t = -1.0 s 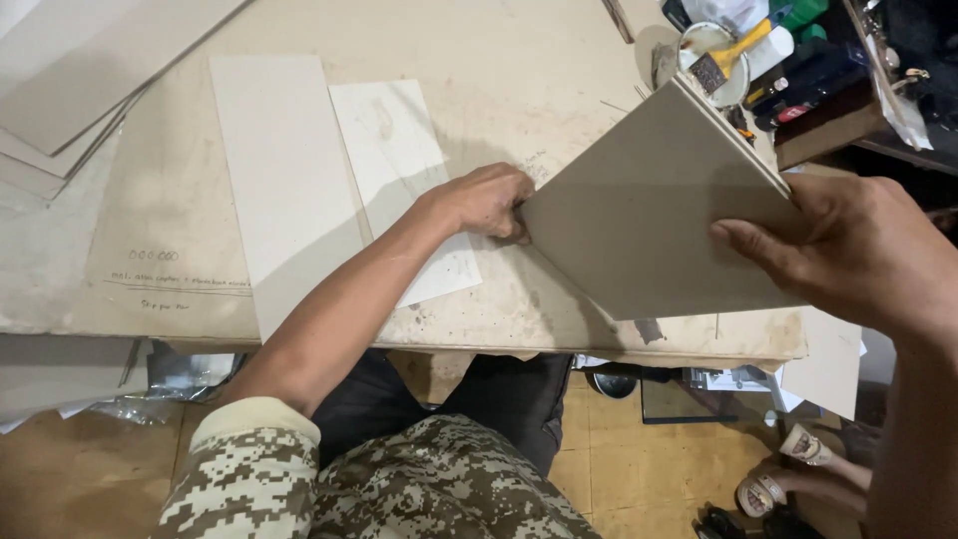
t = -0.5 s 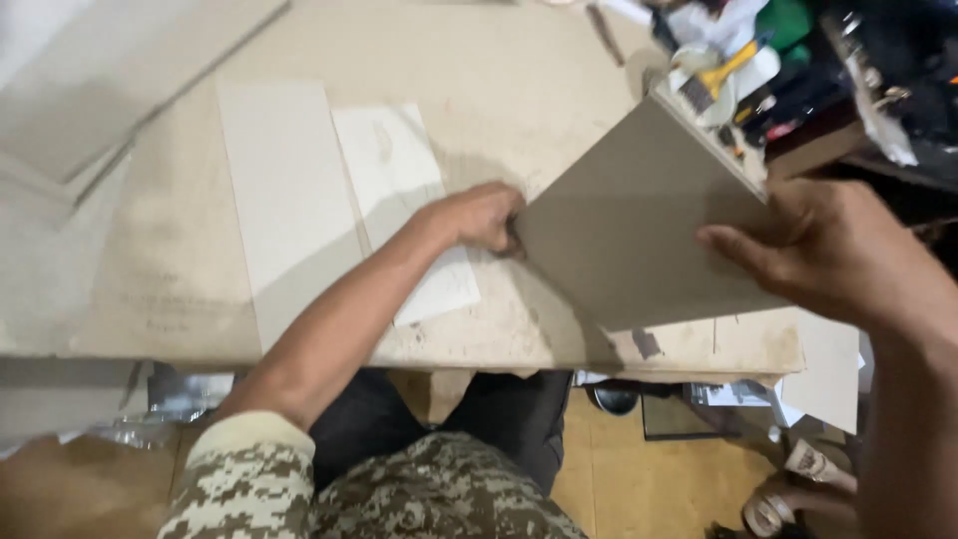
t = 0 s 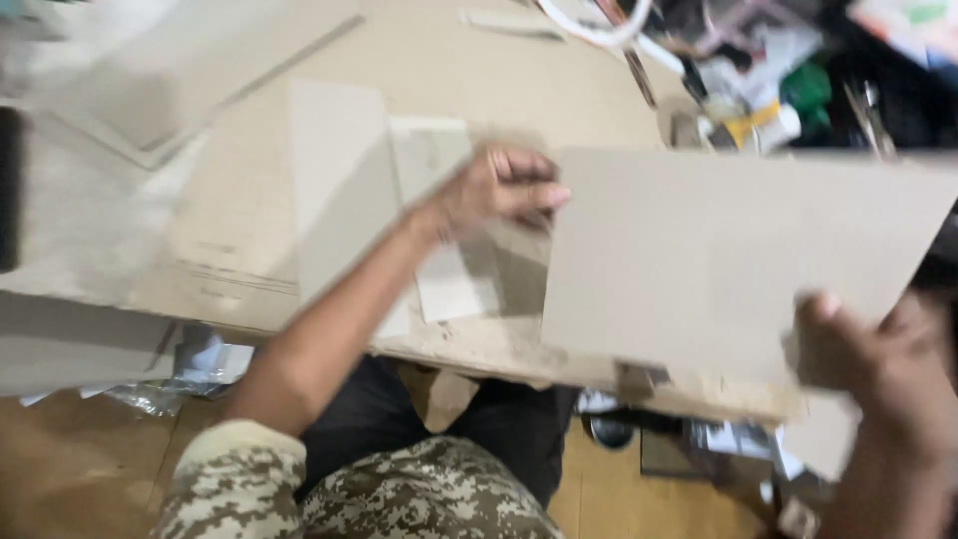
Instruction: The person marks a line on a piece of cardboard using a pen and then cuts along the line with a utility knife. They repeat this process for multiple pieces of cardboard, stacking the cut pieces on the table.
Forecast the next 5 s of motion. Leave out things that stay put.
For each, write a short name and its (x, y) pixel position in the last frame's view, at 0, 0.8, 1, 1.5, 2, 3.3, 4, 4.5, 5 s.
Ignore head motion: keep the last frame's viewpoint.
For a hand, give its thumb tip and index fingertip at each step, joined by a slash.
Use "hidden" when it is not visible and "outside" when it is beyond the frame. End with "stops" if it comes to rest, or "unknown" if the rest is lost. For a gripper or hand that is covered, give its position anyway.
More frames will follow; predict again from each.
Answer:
stack of grey rectangular cardboard sheets: (726, 262) (607, 304) (607, 316) (591, 330) (398, 273) (377, 220) (377, 214) (372, 217) (357, 222)
left hand: (563, 198)/(558, 203) (504, 265)/(527, 247) (506, 270)/(529, 256) (499, 312)/(493, 267) (286, 268)/(270, 237) (275, 220)/(253, 193) (281, 222)/(243, 193) (275, 220)/(239, 195) (192, 280)/(198, 241)
right hand: (815, 294)/(823, 321) (675, 343)/(683, 353) (677, 349)/(669, 328) (659, 357)/(647, 343) (506, 275)/(526, 247) (477, 228)/(490, 197) (521, 209)/(517, 200) (435, 243)/(428, 194) (418, 254)/(414, 204)

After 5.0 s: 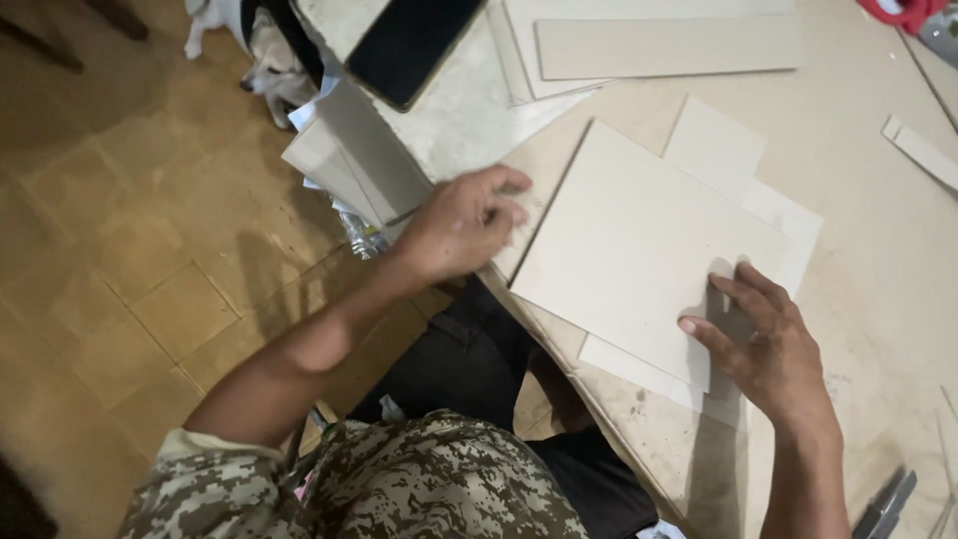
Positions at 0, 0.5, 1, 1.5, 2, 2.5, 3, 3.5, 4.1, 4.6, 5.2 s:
stack of grey rectangular cardboard sheets: (647, 255) (640, 246) (642, 248) (639, 270) (627, 243) (628, 248) (625, 248) (649, 237) (640, 249) (653, 255) (653, 255)
left hand: (509, 215)/(530, 183) (511, 297)/(520, 275) (497, 282)/(506, 281) (594, 196)/(601, 161) (582, 221)/(605, 168) (587, 224)/(608, 164) (583, 216)/(597, 167) (562, 239)/(555, 211) (564, 245)/(557, 221) stops
right hand: (685, 329)/(710, 278) (684, 328)/(708, 279) (686, 331)/(710, 282) (687, 334)/(708, 285) (665, 325)/(659, 300) (541, 321)/(553, 302) (559, 325)/(555, 306) (576, 320)/(577, 304) (739, 327)/(766, 317) (739, 332)/(775, 324) (737, 328)/(766, 318)

